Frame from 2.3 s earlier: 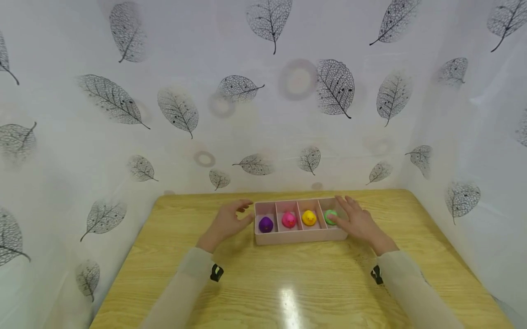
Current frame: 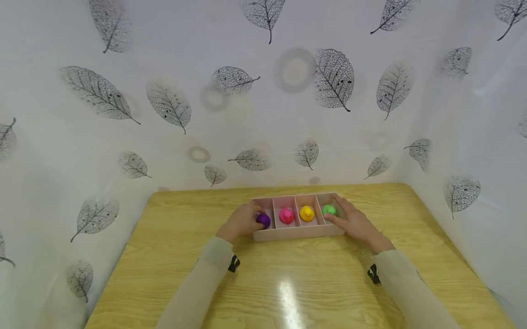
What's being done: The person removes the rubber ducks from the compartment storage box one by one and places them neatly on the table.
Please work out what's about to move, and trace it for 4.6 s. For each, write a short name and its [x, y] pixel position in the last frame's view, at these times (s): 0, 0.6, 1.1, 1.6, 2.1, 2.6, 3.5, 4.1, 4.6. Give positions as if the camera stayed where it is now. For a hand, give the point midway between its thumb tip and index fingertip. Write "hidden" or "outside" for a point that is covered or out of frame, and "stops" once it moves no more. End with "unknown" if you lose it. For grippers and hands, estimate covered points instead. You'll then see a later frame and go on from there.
purple rubber duck: [263, 221] [263, 221] [264, 215] [259, 203] [247, 201] [237, 204] [226, 213] [225, 218] [226, 220]
left hand: [264, 223] [264, 222] [264, 218] [259, 205] [249, 201] [238, 205] [226, 213] [224, 218] [225, 219]

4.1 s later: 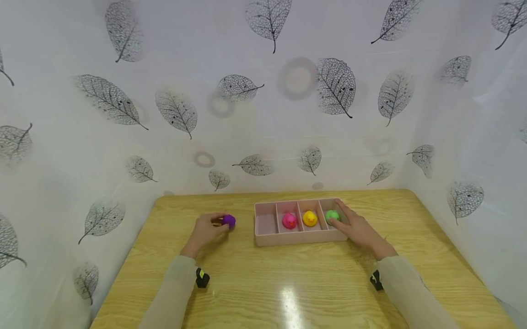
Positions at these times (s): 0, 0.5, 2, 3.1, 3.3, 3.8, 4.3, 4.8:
left hand: [228, 221] [228, 223] [229, 218] [258, 208] [263, 208] [273, 210] [281, 213] [286, 215]

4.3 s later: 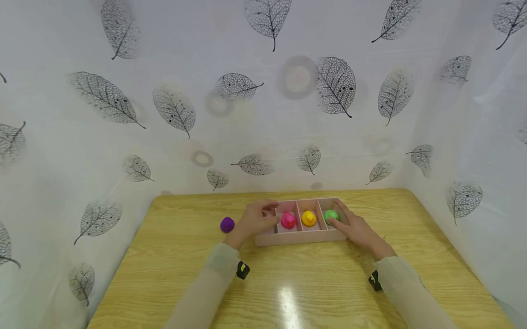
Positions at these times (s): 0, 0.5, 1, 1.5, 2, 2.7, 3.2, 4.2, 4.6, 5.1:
pink rubber duck: [288, 220] [288, 220] [288, 220] [288, 220] [288, 220] [288, 220] [288, 220] [284, 209] [278, 207] [266, 205]
left hand: [280, 213] [285, 215] [288, 219] [291, 221] [291, 221] [290, 223] [291, 222] [285, 210] [279, 208] [267, 206]

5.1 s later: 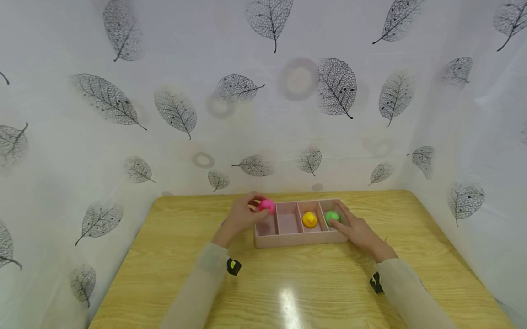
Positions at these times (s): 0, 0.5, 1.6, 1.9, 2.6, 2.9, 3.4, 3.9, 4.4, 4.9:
pink rubber duck: [267, 207] [248, 207] [219, 216] [216, 218] [210, 224] stops
left hand: [268, 207] [249, 206] [218, 215] [214, 218] [211, 224] [210, 225] [209, 226] [210, 223] [221, 210] [244, 206]

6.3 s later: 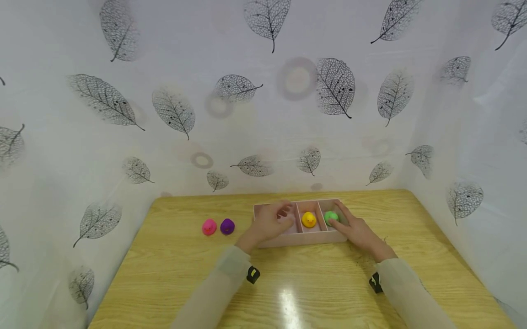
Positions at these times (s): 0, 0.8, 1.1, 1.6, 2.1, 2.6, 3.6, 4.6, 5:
left hand: [293, 212] [307, 218] [308, 218] [309, 221] [310, 222] [311, 221] [312, 223] [314, 222] [315, 219]

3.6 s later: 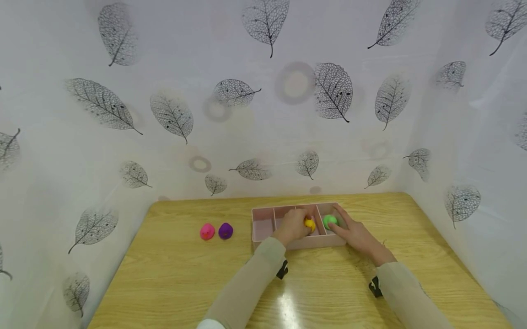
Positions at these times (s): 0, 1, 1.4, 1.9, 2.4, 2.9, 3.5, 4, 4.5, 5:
yellow rubber duck: [310, 224] [312, 224] [311, 221] [305, 213] [296, 211] [285, 211] [270, 212] [251, 212] [235, 211] [215, 215]
left hand: [310, 226] [313, 225] [314, 223] [307, 216] [298, 213] [287, 213] [271, 211] [252, 211] [234, 211] [214, 214]

